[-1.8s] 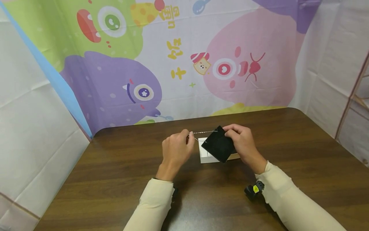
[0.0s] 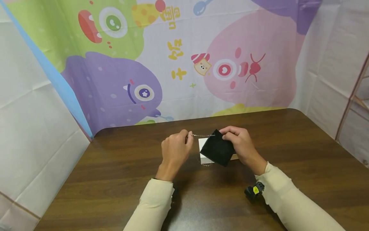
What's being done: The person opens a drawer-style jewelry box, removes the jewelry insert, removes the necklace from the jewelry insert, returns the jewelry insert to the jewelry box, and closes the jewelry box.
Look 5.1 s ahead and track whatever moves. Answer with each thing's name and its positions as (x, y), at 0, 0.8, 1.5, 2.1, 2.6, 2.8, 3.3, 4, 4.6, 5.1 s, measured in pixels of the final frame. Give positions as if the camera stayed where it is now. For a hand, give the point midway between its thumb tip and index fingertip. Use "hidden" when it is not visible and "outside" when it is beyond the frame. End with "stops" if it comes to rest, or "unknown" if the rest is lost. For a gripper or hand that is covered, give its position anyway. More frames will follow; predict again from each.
black square jewelry insert: (217, 148) (216, 153) (214, 156) (213, 160) (212, 161) (212, 162) (212, 162) (214, 162) (215, 159) (217, 155)
right hand: (218, 134) (213, 139) (211, 141) (209, 144) (208, 145) (208, 146) (207, 146) (208, 146) (211, 143) (212, 140)

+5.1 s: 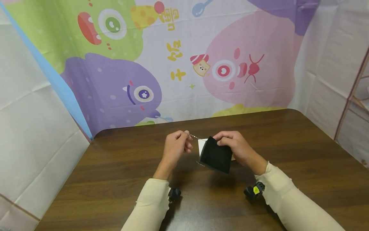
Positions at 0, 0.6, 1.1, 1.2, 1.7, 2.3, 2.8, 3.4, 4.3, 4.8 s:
thin silver necklace: (195, 141) (189, 152) (189, 152) (189, 151) (181, 147) (178, 148) (178, 149) (178, 152) (179, 154) (180, 155)
left hand: (188, 135) (186, 131) (183, 129) (182, 129) (173, 125) (170, 125) (170, 126) (171, 128) (173, 130) (175, 131)

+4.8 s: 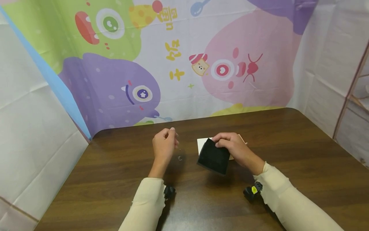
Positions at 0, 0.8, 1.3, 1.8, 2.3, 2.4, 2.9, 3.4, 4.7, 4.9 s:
black square jewelry insert: (213, 156) (213, 157) (213, 158) (213, 158) (213, 158) (213, 158) (214, 158) (214, 158) (217, 150) (218, 148)
left hand: (174, 131) (172, 134) (172, 138) (172, 142) (173, 144) (174, 145) (175, 149) (176, 149) (179, 147) (179, 146)
right hand: (210, 142) (210, 142) (210, 143) (210, 143) (210, 143) (210, 143) (210, 143) (210, 142) (216, 136) (217, 135)

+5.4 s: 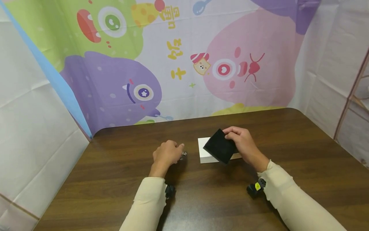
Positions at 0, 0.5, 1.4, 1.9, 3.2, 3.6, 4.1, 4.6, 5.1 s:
black square jewelry insert: (220, 146) (222, 143) (225, 140) (226, 138) (229, 135) (231, 134) (234, 133) stops
right hand: (220, 133) (223, 131) (225, 128) (228, 127) (231, 126) (235, 125) (238, 124) stops

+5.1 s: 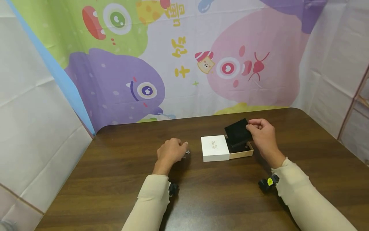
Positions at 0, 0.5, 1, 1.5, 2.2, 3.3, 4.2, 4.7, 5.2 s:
black square jewelry insert: (238, 133) (239, 136) (239, 137) (239, 137) (238, 138) (238, 139) stops
right hand: (243, 123) (242, 124) (242, 125) (242, 125) (240, 127) (239, 129) (238, 130) stops

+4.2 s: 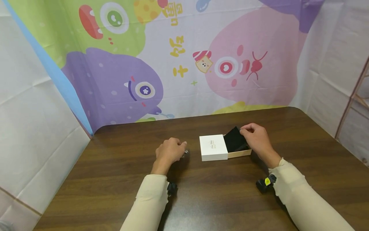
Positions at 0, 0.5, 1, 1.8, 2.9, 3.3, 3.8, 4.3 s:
right hand: (236, 129) (236, 130) (238, 131) (239, 134) (239, 136) stops

